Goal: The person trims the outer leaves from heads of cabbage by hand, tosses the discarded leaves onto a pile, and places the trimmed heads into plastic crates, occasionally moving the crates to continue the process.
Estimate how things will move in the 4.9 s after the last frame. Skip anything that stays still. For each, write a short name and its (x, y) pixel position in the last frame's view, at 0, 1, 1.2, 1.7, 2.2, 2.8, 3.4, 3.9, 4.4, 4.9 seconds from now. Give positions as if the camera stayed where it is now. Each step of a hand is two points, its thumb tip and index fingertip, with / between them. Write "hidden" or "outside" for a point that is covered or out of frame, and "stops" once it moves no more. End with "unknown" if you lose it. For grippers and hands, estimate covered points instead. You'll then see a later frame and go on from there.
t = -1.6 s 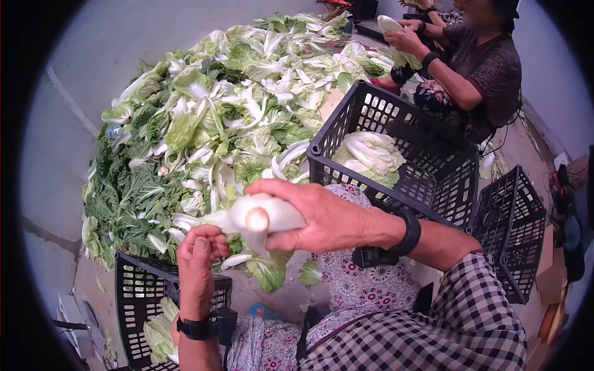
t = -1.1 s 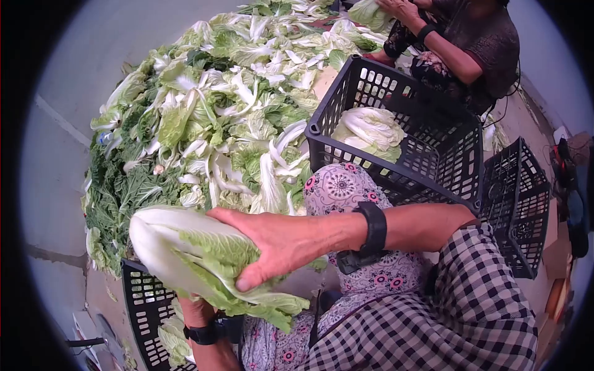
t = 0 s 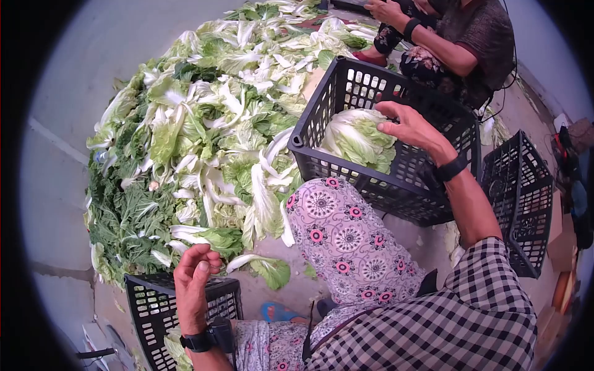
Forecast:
large pale napa cabbage head: (176, 349) (176, 349) (184, 355) (183, 348) (151, 365) (177, 277) (201, 254) (190, 262) (209, 295) (198, 270)
left hand: (207, 262)/(208, 247) (187, 360)/(191, 368) (204, 363)/(211, 368) (205, 354)/(209, 354) (156, 370)/(161, 362) (150, 289)/(172, 262) (161, 283)/(157, 251) (184, 279)/(165, 249) (217, 306)/(194, 256) (195, 270)/(171, 231)
right hand: (381, 127)/(378, 108) (349, 170)/(347, 150) (330, 187)/(326, 173) (328, 192)/(324, 175) (349, 170)/(345, 149) (275, 310)/(191, 322) (220, 264)/(204, 184) (232, 271)/(197, 195) (256, 325)/(192, 251) (219, 290)/(189, 205)

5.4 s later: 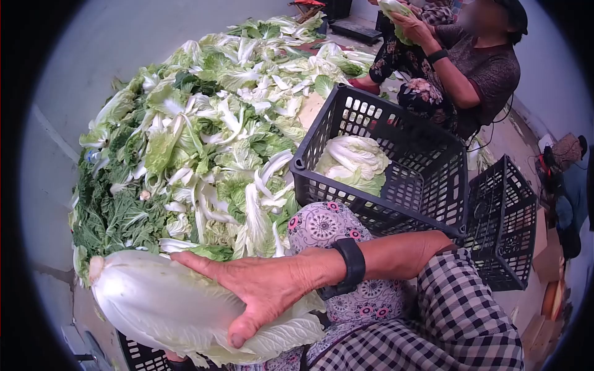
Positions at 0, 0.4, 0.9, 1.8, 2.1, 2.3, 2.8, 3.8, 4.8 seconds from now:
large pale napa cabbage head: (195, 308) (190, 297) (204, 272) (191, 249) (190, 252) (184, 255) (361, 133) (380, 168) (361, 158)
left hand: (161, 305)/(155, 281) (149, 320)/(166, 291) (190, 286)/(186, 262) (172, 303)/(185, 273) (196, 293)/(190, 271) (183, 302)/(185, 275) (203, 313)/(205, 270) (221, 298)/(219, 271) (226, 297)/(222, 272)
right hand: (254, 357)/(180, 257) (224, 331)/(189, 255) (214, 309)/(204, 231) (226, 297)/(204, 244) (239, 314)/(198, 258) (239, 321)/(204, 260) (404, 151)/(392, 109) (413, 176)/(406, 152) (427, 109)/(433, 97)

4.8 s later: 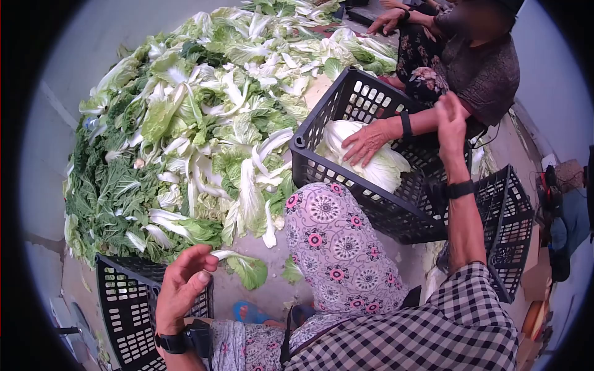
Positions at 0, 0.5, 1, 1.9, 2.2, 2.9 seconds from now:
pale loose cabbage leaf: hidden hidden (166, 350) (182, 339) (138, 336) hidden
left hand: (209, 276)/(207, 249) (96, 307)/(91, 283) (134, 337)/(134, 334) (188, 350)/(187, 355) (123, 343)/(132, 342) (153, 350)/(161, 343)
right hand: (440, 102)/(447, 93) (338, 166)/(337, 138) (333, 177)/(329, 160) (351, 176)/(348, 159) (349, 173)/(346, 157) (332, 179)/(328, 165)

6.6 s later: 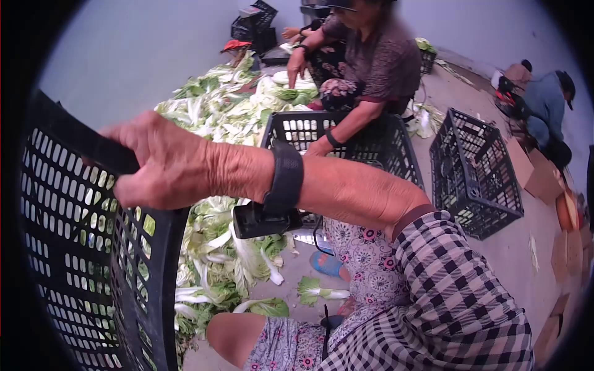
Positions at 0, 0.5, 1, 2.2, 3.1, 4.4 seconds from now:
black plastic crate: hidden (231, 91) (320, 91) (506, 137) (499, 130) (490, 129)

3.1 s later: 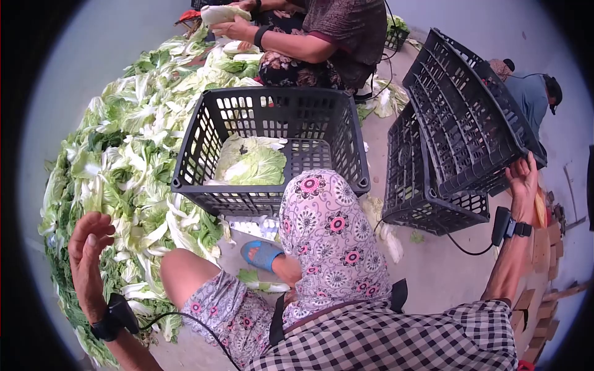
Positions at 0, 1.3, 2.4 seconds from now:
left hand: (90, 235)/(97, 213) (143, 342)/(144, 331) (195, 347)/(195, 342)
right hand: (532, 151)/(521, 153) (308, 172)/(302, 159) (241, 203)/(237, 184)

